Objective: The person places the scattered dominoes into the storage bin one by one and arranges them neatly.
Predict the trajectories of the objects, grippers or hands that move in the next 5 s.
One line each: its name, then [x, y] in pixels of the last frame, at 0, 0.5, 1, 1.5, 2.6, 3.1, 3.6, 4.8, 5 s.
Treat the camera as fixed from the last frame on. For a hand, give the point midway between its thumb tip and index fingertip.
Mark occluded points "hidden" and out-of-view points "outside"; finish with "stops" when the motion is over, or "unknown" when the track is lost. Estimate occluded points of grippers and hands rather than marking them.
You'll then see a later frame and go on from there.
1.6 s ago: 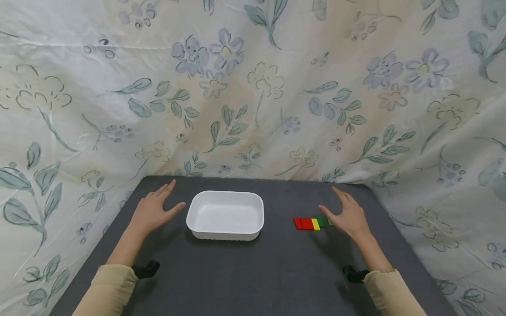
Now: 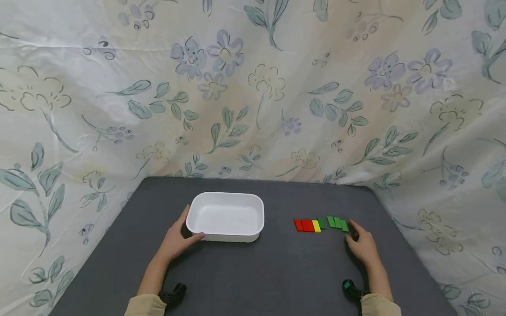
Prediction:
light green domino: [345, 226] [345, 226] [345, 229] [344, 229] [346, 222] [342, 215] [326, 211] [274, 208] [264, 209]
right hand: [352, 229] [349, 229] [348, 231] [347, 231] [349, 223] [345, 217] [329, 213] [275, 209] [265, 211]

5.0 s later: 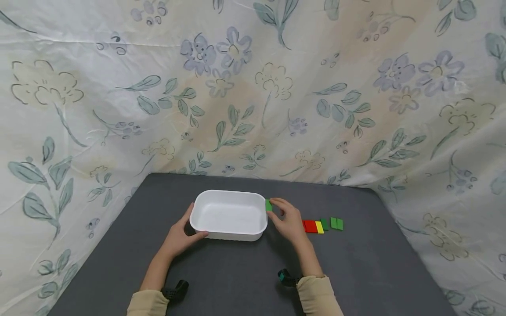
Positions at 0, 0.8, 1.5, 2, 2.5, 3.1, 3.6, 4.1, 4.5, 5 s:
light green domino: [269, 205] [249, 211] [231, 210] [224, 208] [218, 210] [216, 211] [215, 213] stops
right hand: [270, 207] [249, 213] [230, 211] [223, 209] [217, 211] [216, 213] [215, 215] [213, 215] [213, 214] [219, 207]

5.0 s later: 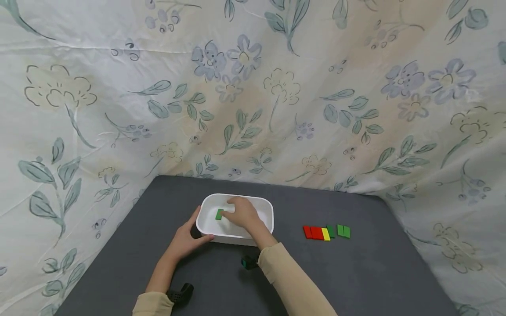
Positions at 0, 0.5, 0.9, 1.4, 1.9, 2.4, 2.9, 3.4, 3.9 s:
right hand: [225, 208] [238, 205] [254, 209] [275, 216] [297, 221] [321, 224] [340, 226] [353, 232] [352, 236]

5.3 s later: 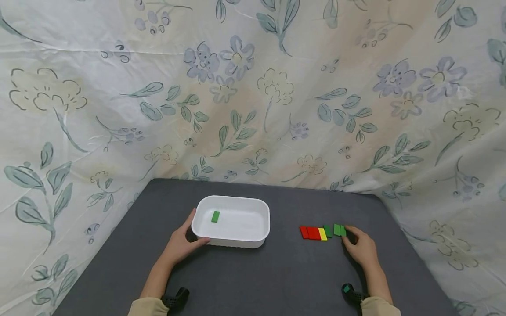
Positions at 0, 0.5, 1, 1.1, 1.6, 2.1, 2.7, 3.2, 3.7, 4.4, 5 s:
light green domino: [343, 231] [343, 230] [349, 221] [348, 220] [342, 218] [321, 215] [301, 214] [290, 212] [281, 211] [269, 209] [260, 206]
right hand: [347, 234] [348, 233] [353, 223] [353, 222] [346, 221] [324, 217] [304, 215] [293, 214] [285, 212] [272, 210] [262, 209]

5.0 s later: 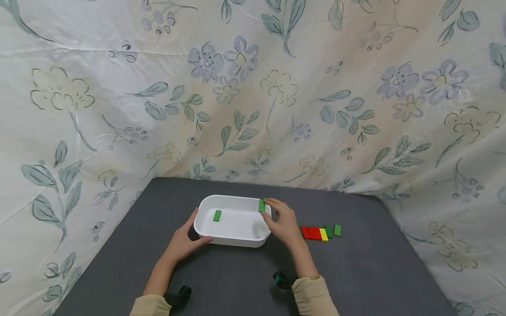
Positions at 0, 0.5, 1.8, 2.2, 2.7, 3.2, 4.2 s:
light green domino: [262, 205] [253, 205] [230, 209] [226, 210] [223, 214] stops
right hand: [264, 208] [254, 207] [231, 210] [227, 212] [226, 215] stops

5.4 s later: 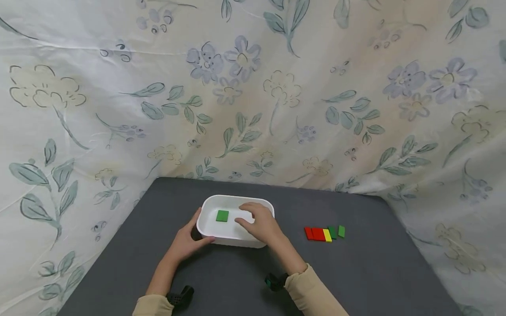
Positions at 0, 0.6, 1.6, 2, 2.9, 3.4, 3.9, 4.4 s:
right hand: [239, 215] [292, 223] [337, 228] [340, 231] [344, 233] [346, 234] [346, 234] [347, 227]

